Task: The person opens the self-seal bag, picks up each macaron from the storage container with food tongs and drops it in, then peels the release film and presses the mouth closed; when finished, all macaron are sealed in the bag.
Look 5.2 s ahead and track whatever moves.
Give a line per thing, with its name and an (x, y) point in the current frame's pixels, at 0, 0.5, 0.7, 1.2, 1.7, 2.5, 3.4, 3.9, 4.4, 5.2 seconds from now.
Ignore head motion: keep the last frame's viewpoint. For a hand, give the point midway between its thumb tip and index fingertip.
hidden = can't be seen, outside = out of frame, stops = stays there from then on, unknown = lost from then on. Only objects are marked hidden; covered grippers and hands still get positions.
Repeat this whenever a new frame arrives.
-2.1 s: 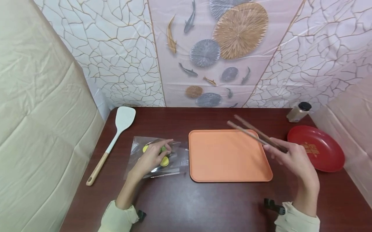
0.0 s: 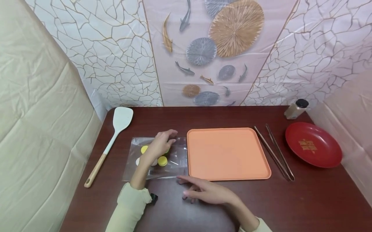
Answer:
clear self-seal bag with macarons: (156, 159) (156, 160) (159, 159) (166, 152) (165, 148) stops
yellow macaron: (162, 161) (162, 161) (165, 159) (173, 147) (173, 146) (176, 152) hidden hidden hidden hidden
left hand: (180, 136) (177, 143) (171, 139) (159, 132) (153, 131) (153, 136) (153, 132) (152, 135) (150, 138) (149, 138)
right hand: (185, 184) (182, 177) (185, 166) (194, 141) (196, 136) (198, 136) (156, 133) (152, 131) stops

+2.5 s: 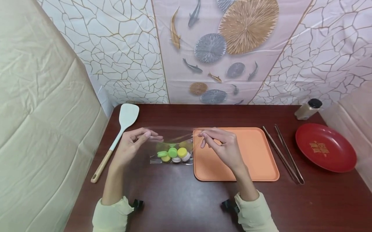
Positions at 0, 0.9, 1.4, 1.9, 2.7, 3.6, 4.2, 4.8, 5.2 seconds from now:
thin release film strip: hidden hidden hidden hidden hidden hidden (167, 129) (190, 123) (205, 123)
right hand: (205, 136) (162, 132) (158, 130) (157, 131) (157, 131) (159, 126) (179, 118) (213, 113) (229, 113)

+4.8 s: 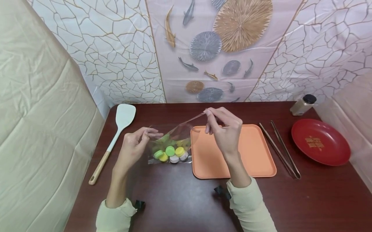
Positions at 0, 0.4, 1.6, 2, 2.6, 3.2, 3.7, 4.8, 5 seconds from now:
thin release film strip: (187, 122) (202, 121) (266, 160) (277, 162) (275, 161) stops
right hand: (209, 111) (225, 111) (280, 138) (280, 139) (250, 124) (186, 126) (185, 127) (195, 134) (195, 137)

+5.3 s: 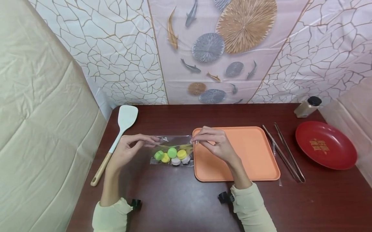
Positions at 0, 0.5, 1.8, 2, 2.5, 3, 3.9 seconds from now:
clear self-seal bag with macarons: (172, 150) (172, 149) (172, 152) (171, 152) (172, 152) (167, 170) (167, 158)
yellow macaron: (181, 154) (181, 154) (181, 154) (181, 154) (181, 154) (177, 179) (176, 165)
left hand: (155, 142) (157, 138) (157, 134) (156, 134) (157, 138) (150, 150) (161, 139)
right hand: (198, 141) (200, 138) (183, 143) (192, 144) (198, 148) (198, 159) (192, 134)

